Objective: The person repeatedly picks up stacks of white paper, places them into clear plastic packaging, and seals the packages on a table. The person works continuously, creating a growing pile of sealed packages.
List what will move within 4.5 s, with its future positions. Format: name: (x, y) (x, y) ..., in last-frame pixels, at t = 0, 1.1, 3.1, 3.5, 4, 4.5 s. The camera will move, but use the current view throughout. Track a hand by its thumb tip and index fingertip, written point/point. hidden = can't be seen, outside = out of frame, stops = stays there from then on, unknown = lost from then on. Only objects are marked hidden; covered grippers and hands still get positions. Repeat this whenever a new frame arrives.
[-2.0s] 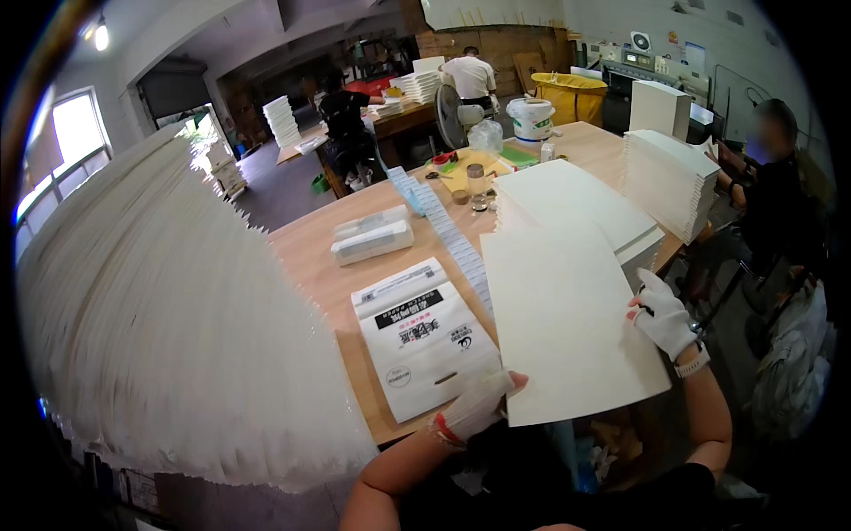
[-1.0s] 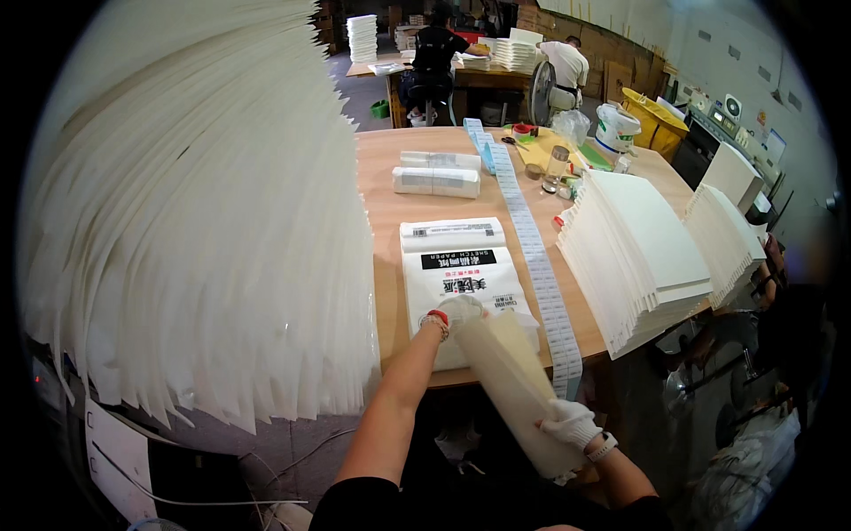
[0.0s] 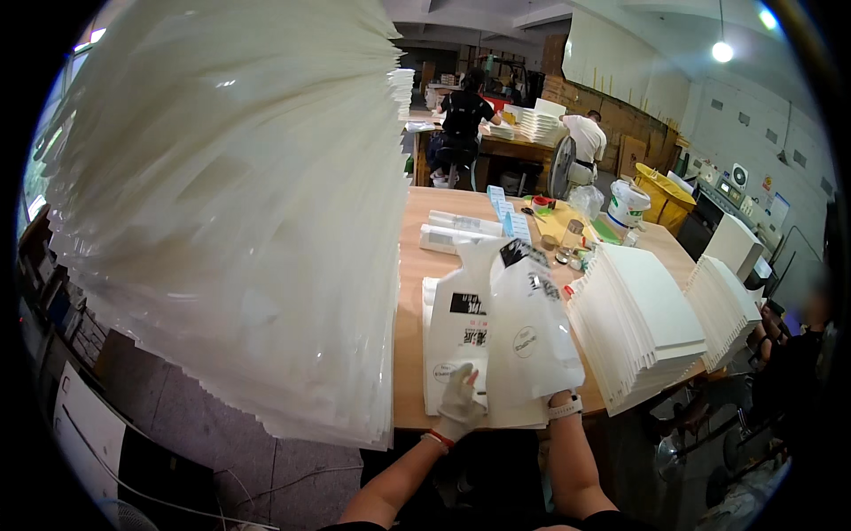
white paper sheaf: (523, 352) (556, 329) (488, 379) stops
printed clear plastic bag: (525, 319) (553, 310) (486, 384) stops
long strip of labels: (515, 223) (515, 223) (611, 302) (569, 300) (583, 292) (583, 292)
small white sticker: hidden hidden (569, 435) (576, 426) (457, 330) (453, 328)
left hand: (484, 393)/(478, 368) (540, 418)/(516, 383) (559, 433)/(558, 434) (558, 439)/(556, 438) (415, 472)/(412, 470) (420, 474)/(419, 471)
right hand: (528, 364)/(540, 352) (562, 372)/(572, 362) (576, 439)/(576, 433) (585, 429)/(584, 427) (464, 330)/(463, 333) (461, 328)/(461, 331)

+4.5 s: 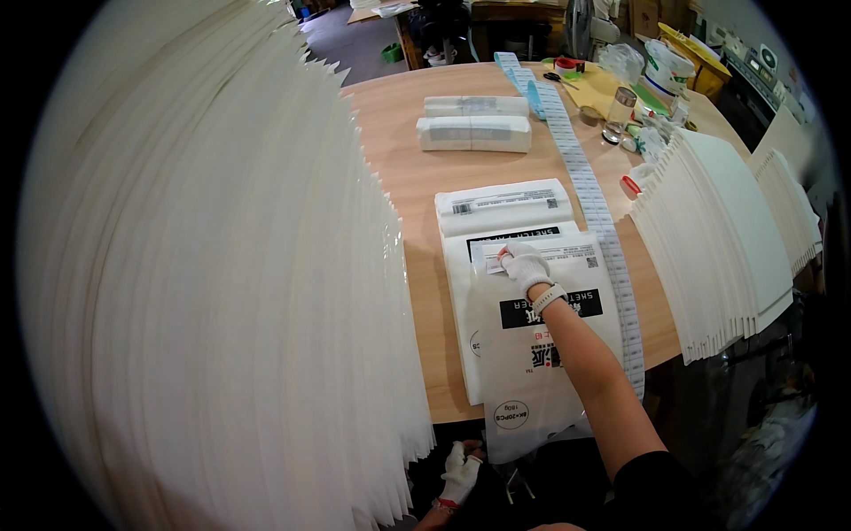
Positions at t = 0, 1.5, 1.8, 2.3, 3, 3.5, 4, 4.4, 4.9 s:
white paper sheaf: (738, 212) hidden hidden hidden (760, 249) (701, 351) (669, 373) (581, 399) (570, 323)
printed clear plastic bag: (485, 232) (485, 232) (485, 232) (485, 232) (485, 232) (485, 232) (525, 280) (519, 284) (566, 253)

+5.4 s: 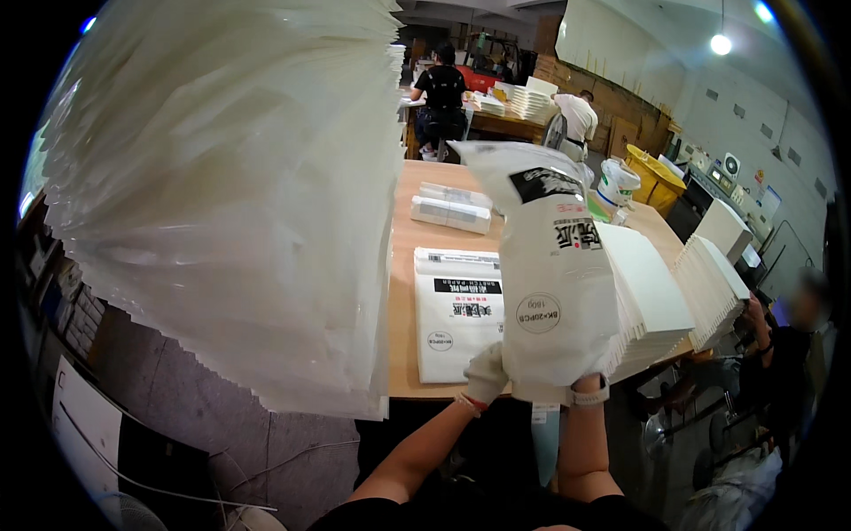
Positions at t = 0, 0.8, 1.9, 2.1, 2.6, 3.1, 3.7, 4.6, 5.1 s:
white paper sheaf: (556, 292) (480, 343) (480, 346) (480, 346) (480, 346) (480, 346) (480, 346) (505, 261) outside
printed clear plastic bag: (552, 272) (481, 348) (479, 353) (479, 353) (479, 353) (477, 361) (480, 365) (482, 271) outside
long strip of labels: (545, 431) (545, 431) (551, 300) (547, 294) (533, 272) stops
small white sticker: hidden hidden hidden (572, 389) (460, 302) (444, 295) (442, 298) hidden hidden
left hand: (509, 362)/(508, 353) (448, 411)/(441, 404) (553, 385)/(552, 389) (552, 386)/(551, 392) (450, 426)/(441, 415) (433, 432)/(421, 431) (436, 436)/(429, 438) (517, 403)/(510, 399) unknown
right hand: (552, 336)/(562, 321) (476, 403)/(478, 396) (579, 396)/(577, 385) (586, 393)/(583, 387) (467, 300)/(465, 303) (449, 292)/(449, 294) (443, 296)/(446, 296) (533, 332)/(525, 325) outside

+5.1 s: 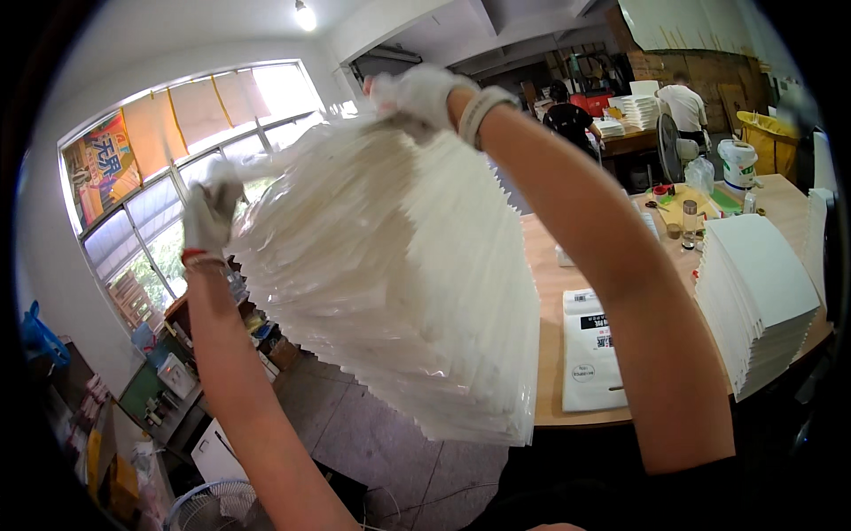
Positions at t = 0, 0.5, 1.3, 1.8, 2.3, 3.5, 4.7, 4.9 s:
white paper sheaf: (763, 265) (763, 265) (748, 338) (728, 365) (685, 403) (679, 329) (664, 360) (634, 368)
printed clear plastic bag: (592, 352) (592, 352) (592, 352) (592, 352) (608, 342) (661, 282) (656, 358) (632, 367)
left hand: (199, 183)/(213, 182) (406, 446)/(406, 435) (714, 368)/(720, 374) (665, 454)/(680, 412) (627, 369)/(623, 376) (632, 379)/(628, 365) (625, 447)/(628, 444) (633, 438)/(634, 443)
right hand: (375, 77)/(383, 101) (638, 319)/(638, 317) (732, 382)/(734, 375) (686, 419)/(693, 407) (684, 447)/(692, 439) (670, 373)/(680, 350) (656, 392)/(665, 372) (642, 414)/(647, 397)

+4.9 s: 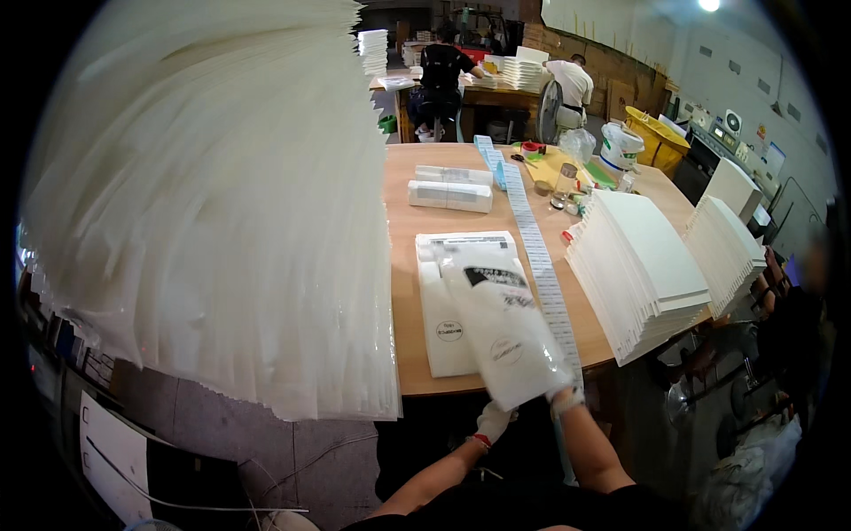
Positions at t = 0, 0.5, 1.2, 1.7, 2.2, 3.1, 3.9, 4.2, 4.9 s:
white paper sheaf: (505, 325) (487, 330) (482, 336) stops
printed clear plastic bag: (505, 325) (487, 339) (480, 346) (480, 346) (480, 346) (480, 346) (487, 357) stops
long strip of labels: (537, 255) (537, 255) (549, 290) (557, 289) (555, 286) (534, 242) stops
small white sticker: hidden hidden hidden (581, 403) (584, 404) (450, 280) (439, 290) stops
left hand: (513, 399)/(515, 403) (483, 415)/(478, 410) (445, 450)/(446, 448) (576, 399)/(573, 403) (578, 400)/(577, 403) (459, 328)/(453, 311) (435, 439)/(427, 427) (440, 435)/(431, 427) (443, 436)/(436, 429)
right hand: (523, 376)/(525, 358) (504, 393)/(504, 388) (573, 406)/(581, 401) (589, 407)/(589, 395) (597, 406)/(598, 400) (457, 278)/(455, 279) (445, 285)/(446, 287) stops

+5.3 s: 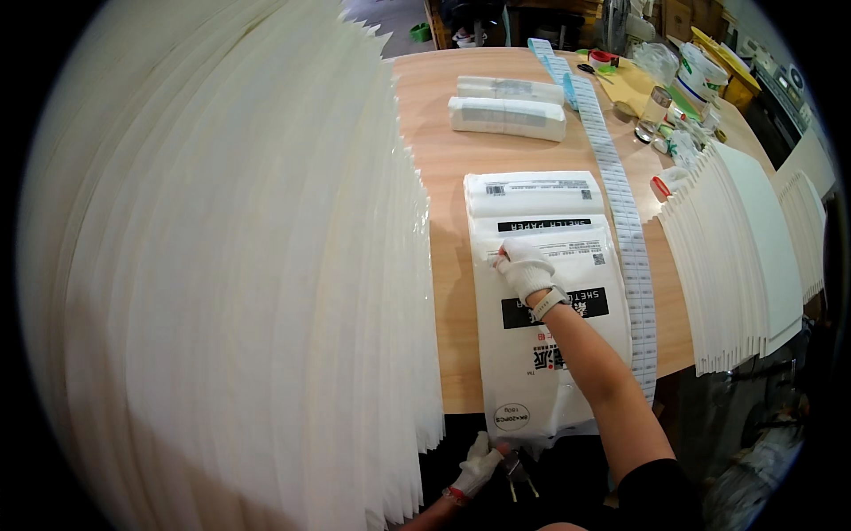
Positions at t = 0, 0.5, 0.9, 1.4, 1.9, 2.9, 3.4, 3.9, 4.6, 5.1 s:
white paper sheaf: (553, 332) (554, 347) (600, 349) hidden hidden hidden hidden hidden hidden hidden
white paper sheaf: (765, 232) (765, 232) (765, 232) (765, 232) (765, 232) (697, 361) (692, 348) (590, 399) (593, 313) (647, 209)
printed clear plastic bag: (553, 341) (548, 352) (590, 347) hidden hidden hidden hidden hidden hidden hidden
printed clear plastic bag: (536, 212) (536, 212) (536, 212) (536, 212) (536, 212) (536, 212) (536, 212) (553, 270) (594, 237) (650, 199)
left hand: (503, 443)/(499, 436) (491, 452)/(493, 440) outside unknown
right hand: (499, 259)/(505, 254) (597, 312)/(604, 306) (593, 398)/(592, 380) unknown

